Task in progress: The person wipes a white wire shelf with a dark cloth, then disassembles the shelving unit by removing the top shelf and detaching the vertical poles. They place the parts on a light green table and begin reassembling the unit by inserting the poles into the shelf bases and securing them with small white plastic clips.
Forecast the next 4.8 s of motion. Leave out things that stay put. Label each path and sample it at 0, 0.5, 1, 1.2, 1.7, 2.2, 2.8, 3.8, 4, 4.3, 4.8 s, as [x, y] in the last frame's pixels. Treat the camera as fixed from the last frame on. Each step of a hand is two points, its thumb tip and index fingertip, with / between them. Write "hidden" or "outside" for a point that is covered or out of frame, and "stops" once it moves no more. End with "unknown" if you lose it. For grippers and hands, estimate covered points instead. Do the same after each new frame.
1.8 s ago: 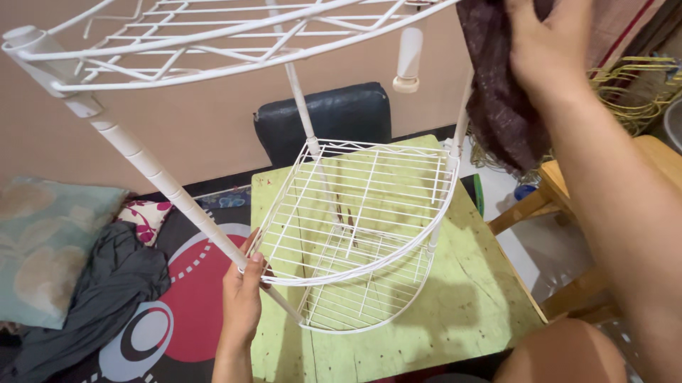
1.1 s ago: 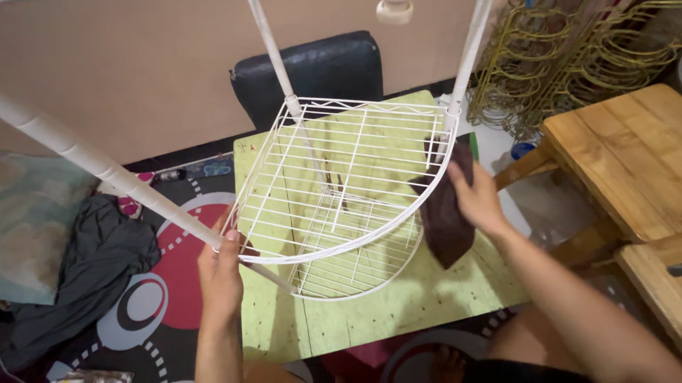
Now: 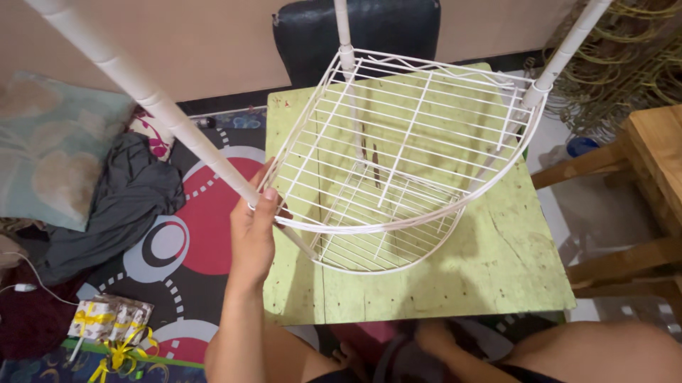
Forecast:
white wire corner rack: [405, 144] [405, 143] [399, 139] [390, 154] [362, 176] [389, 155] [400, 146] [464, 134] [475, 132] [482, 127] [520, 135]
left hand: [272, 189]/[275, 165] [279, 189]/[281, 164] [279, 187]/[262, 155] [243, 155]/[218, 109] outside [276, 209]/[287, 206] [323, 260]/[321, 256] [397, 271]/[387, 278] [413, 273]/[403, 276] [425, 274]/[418, 273] [379, 176]/[381, 165]
right hand: [411, 357]/[409, 351] [412, 367]/[404, 359] [423, 309]/[406, 288] [435, 251]/[432, 212] unknown

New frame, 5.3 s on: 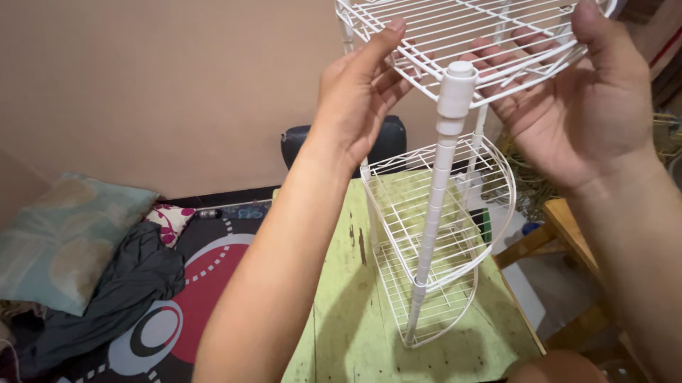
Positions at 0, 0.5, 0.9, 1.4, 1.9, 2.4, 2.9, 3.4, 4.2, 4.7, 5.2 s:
white wire corner rack: [437, 211] [437, 211] [437, 211] [447, 226] [435, 213] stops
white quarter-round wire shelf: [474, 37] [472, 34] [478, 38] [537, 18] [433, 47] [268, 168] [262, 207] [289, 223] [296, 219] [297, 212] [297, 212]
left hand: [393, 28]/[409, 35] [393, 28]/[407, 34] [389, 24]/[413, 40] [433, 82]/[480, 91] [179, 71]/[252, 16] [193, 228]/[213, 185] [278, 268]/[262, 243] [319, 277]/[302, 265] [331, 273]/[316, 264] [325, 271]/[304, 265] [349, 205]/[348, 183]
right hand: [595, 11]/[522, 4] [587, 18]/[530, 2] [592, 19]/[542, 13] outside/[601, 18] [605, 4]/[535, 24] [336, 172]/[307, 129] [314, 249]/[326, 232] [340, 279]/[339, 277] [347, 277]/[355, 271] [339, 296]/[346, 276] [391, 297]/[394, 285]

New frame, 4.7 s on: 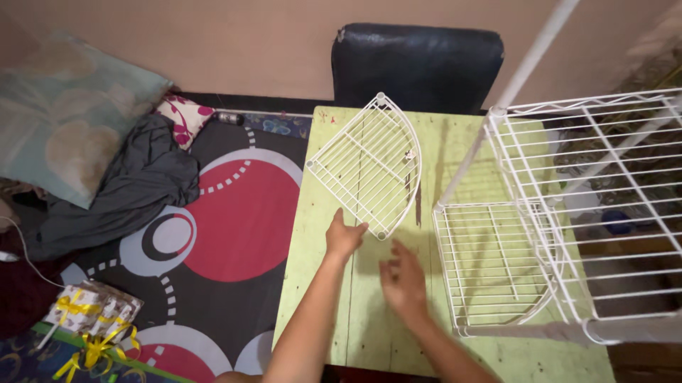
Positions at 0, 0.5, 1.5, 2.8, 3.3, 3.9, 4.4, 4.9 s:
left hand: [365, 225]/[340, 211] [516, 195]/[513, 147] unknown
right hand: [384, 264]/[396, 242] [556, 374]/[582, 369] unknown

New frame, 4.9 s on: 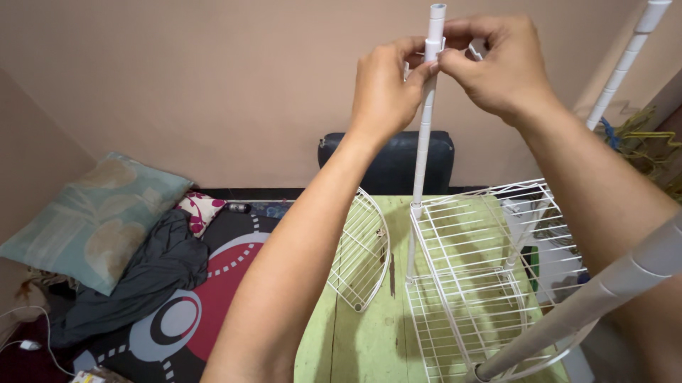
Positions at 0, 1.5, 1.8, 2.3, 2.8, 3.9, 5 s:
small white plastic clip: [474, 51] outside outside outside outside hidden outside
small white plastic clip: [433, 49] [521, 123] [557, 56] [609, 32] [640, 25] [659, 20] [660, 27]
small white plastic clip: [652, 17] [652, 17] [652, 17] outside [680, 15] outside outside
left hand: [435, 63]/[436, 41] [515, 99]/[519, 95] [582, 47]/[561, 71] [646, 21]/[624, 13] [674, 19]/[644, 17] outside/[660, 25] outside/[673, 20]
right hand: [441, 52]/[439, 34] [656, 41]/[671, 25] [660, 30]/[667, 4] [651, 34]/[661, 20] [672, 33]/[670, 19] outside outside

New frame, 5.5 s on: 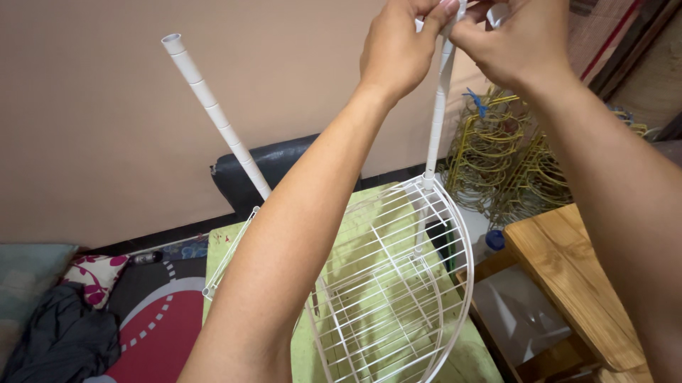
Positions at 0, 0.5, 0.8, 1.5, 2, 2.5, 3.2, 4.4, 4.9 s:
small white plastic clip: [498, 15] [503, 17] [506, 19] [530, 87] [477, 282] hidden hidden hidden hidden
small white plastic clip: [419, 23] [412, 28] [413, 27] hidden hidden outside hidden hidden hidden
small white plastic clip: [456, 13] [453, 11] [456, 12] [480, 80] [412, 291] outside outside outside outside
left hand: [451, 6]/[450, 9] [444, 7]/[442, 15] [445, 7]/[443, 15] [386, 85]/[406, 96] [273, 277]/[302, 262] outside outside outside outside
right hand: [458, 12]/[460, 4] [460, 23]/[457, 19] [463, 18]/[462, 9] [490, 73]/[476, 58] [428, 263]/[423, 247] outside outside outside outside

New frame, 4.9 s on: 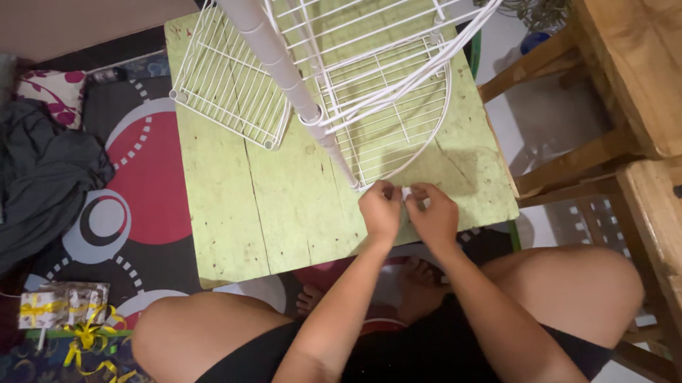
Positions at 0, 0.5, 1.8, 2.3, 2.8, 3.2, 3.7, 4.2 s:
small white plastic clip: hidden [383, 195] [386, 207] [374, 208] [373, 208] [379, 221] [378, 215] [373, 211]
left hand: [398, 186]/[392, 186] [394, 187]/[391, 183] [408, 201]/[409, 196] [388, 198]/[392, 196] [388, 201]/[391, 199] [379, 197]/[393, 189] [369, 188]/[393, 183] [346, 184]/[389, 181]
right hand: [409, 196]/[415, 185] [410, 192]/[416, 185] [418, 192]/[416, 183] [420, 190]/[426, 179] [416, 187]/[420, 179] [414, 199]/[411, 187] [387, 216]/[389, 207] [377, 227]/[378, 215]

